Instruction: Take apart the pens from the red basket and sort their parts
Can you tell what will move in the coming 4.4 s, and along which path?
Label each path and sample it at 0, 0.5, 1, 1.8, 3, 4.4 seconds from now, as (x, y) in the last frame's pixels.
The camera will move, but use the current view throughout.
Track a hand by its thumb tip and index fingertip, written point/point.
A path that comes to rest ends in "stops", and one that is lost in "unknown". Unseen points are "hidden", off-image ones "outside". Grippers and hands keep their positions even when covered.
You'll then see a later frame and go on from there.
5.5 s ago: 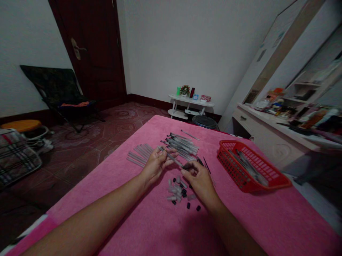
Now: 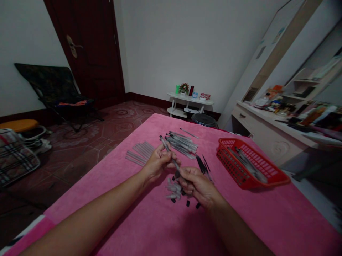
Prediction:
translucent gray pen: (172, 156) (156, 146) (161, 151) (172, 163) stops
clear pen cap: (178, 171) (187, 172) (179, 179) hidden hidden hidden
left hand: (174, 154)/(170, 149) (163, 145)/(158, 146) (170, 153)/(171, 147) (173, 167)/(176, 164) stops
right hand: (179, 169)/(179, 180) (186, 172)/(186, 175) (181, 178)/(183, 181) (187, 168)/(186, 170) (187, 170)/(187, 171) (186, 171)/(187, 168)

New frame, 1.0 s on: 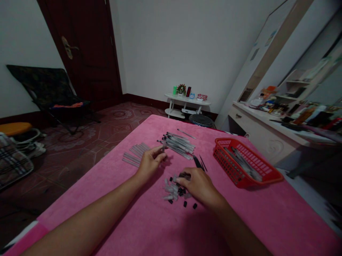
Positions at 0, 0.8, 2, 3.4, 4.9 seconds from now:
translucent gray pen: (158, 152) (169, 163) stops
left hand: (167, 154)/(168, 148) (170, 168)/(173, 165) stops
right hand: (178, 178)/(180, 181) (184, 168)/(183, 171) (184, 170)/(184, 171) (183, 172)/(184, 168) (186, 171)/(185, 174)

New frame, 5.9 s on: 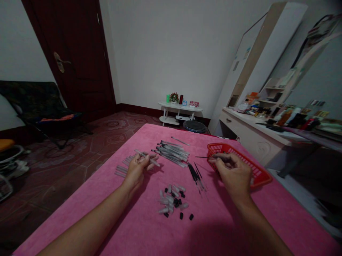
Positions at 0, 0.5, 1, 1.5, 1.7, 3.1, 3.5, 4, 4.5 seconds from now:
translucent gray pen: hidden hidden hidden (169, 158) (169, 158) (163, 164) (161, 163) stops
thin black ink refill: (207, 157) (197, 161) (198, 171) hidden hidden hidden hidden hidden hidden
left hand: (151, 155)/(148, 155) (148, 153)/(138, 143) (150, 156)/(148, 150) (155, 158)/(154, 153) (161, 165)/(164, 162) (163, 162)/(163, 157) (164, 164)/(162, 162) stops
right hand: (217, 159)/(216, 156) (203, 172)/(196, 171) (202, 182)/(197, 183) (188, 170)/(183, 167) (183, 168)/(182, 165) (170, 169)/(171, 176) (165, 178)/(167, 185) (164, 173)/(165, 184) (168, 179)/(166, 180)

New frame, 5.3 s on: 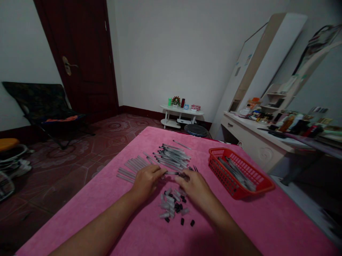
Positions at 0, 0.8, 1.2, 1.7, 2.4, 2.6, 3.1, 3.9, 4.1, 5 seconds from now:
thin black ink refill: hidden hidden hidden hidden hidden hidden hidden hidden (180, 174) (199, 164)
left hand: (161, 178)/(167, 173) (164, 181)/(166, 179) (163, 181)/(166, 178) (164, 181)/(166, 179) (164, 180)/(165, 180) (163, 180)/(166, 179) (165, 182)/(166, 180) (163, 181)/(166, 180) (162, 179)/(164, 177) (162, 178)/(164, 176)
right hand: (176, 177)/(179, 184) (179, 176)/(180, 182) (179, 177)/(180, 183) (179, 179)/(178, 179) (179, 180)/(179, 178) (179, 178)/(179, 183) (183, 181)/(180, 183) (180, 180)/(179, 184) (191, 175)/(190, 178) (208, 173)/(206, 177)

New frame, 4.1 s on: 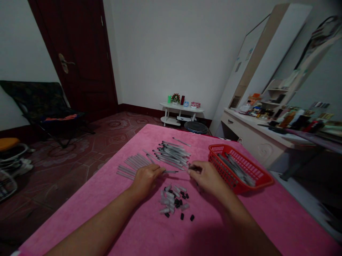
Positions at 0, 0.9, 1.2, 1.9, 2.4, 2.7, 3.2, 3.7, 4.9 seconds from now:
translucent gray pen: (162, 171) (162, 170) (162, 171) (135, 155) hidden hidden hidden hidden hidden
translucent gray pen: (151, 160) (151, 160) (151, 160) (151, 160) (152, 164) (157, 168) (168, 168) (158, 161) (157, 167)
thin black ink refill: (179, 170) (199, 160) (200, 175) hidden hidden hidden hidden hidden hidden
left hand: (161, 176)/(164, 174) (162, 174)/(164, 173) (163, 175)/(165, 173) (136, 154)/(144, 152) (141, 153)/(147, 153) (145, 156)/(150, 156) (145, 159)/(153, 157) (164, 159)/(164, 156) (163, 171)/(167, 166)
right hand: (191, 171)/(189, 174) (207, 170)/(205, 173) (206, 183)/(206, 188) (195, 183)/(191, 183) (162, 175)/(165, 171) (176, 177)/(176, 176) (181, 176)/(184, 178) (174, 175)/(172, 184) (177, 179)/(177, 185)

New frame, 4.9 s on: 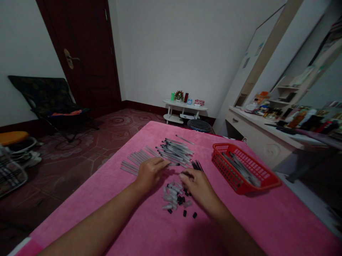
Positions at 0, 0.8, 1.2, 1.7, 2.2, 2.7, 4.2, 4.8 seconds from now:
translucent gray pen: (162, 164) (170, 172) (169, 171) (169, 171) (168, 171) (169, 173) (150, 152) (147, 153)
left hand: (166, 168)/(171, 163) (172, 176)/(173, 172) (172, 175)/(173, 172) (171, 176)/(173, 171) (171, 176)/(172, 171) (173, 178)/(174, 173) (153, 149)/(150, 148) (150, 149)/(139, 141)
right hand: (180, 176)/(180, 182) (183, 173)/(183, 181) (182, 175)/(182, 178) (182, 174)/(183, 175) (181, 176)/(182, 177) (186, 173)/(184, 179) (179, 178)/(177, 180) (180, 172)/(178, 171)

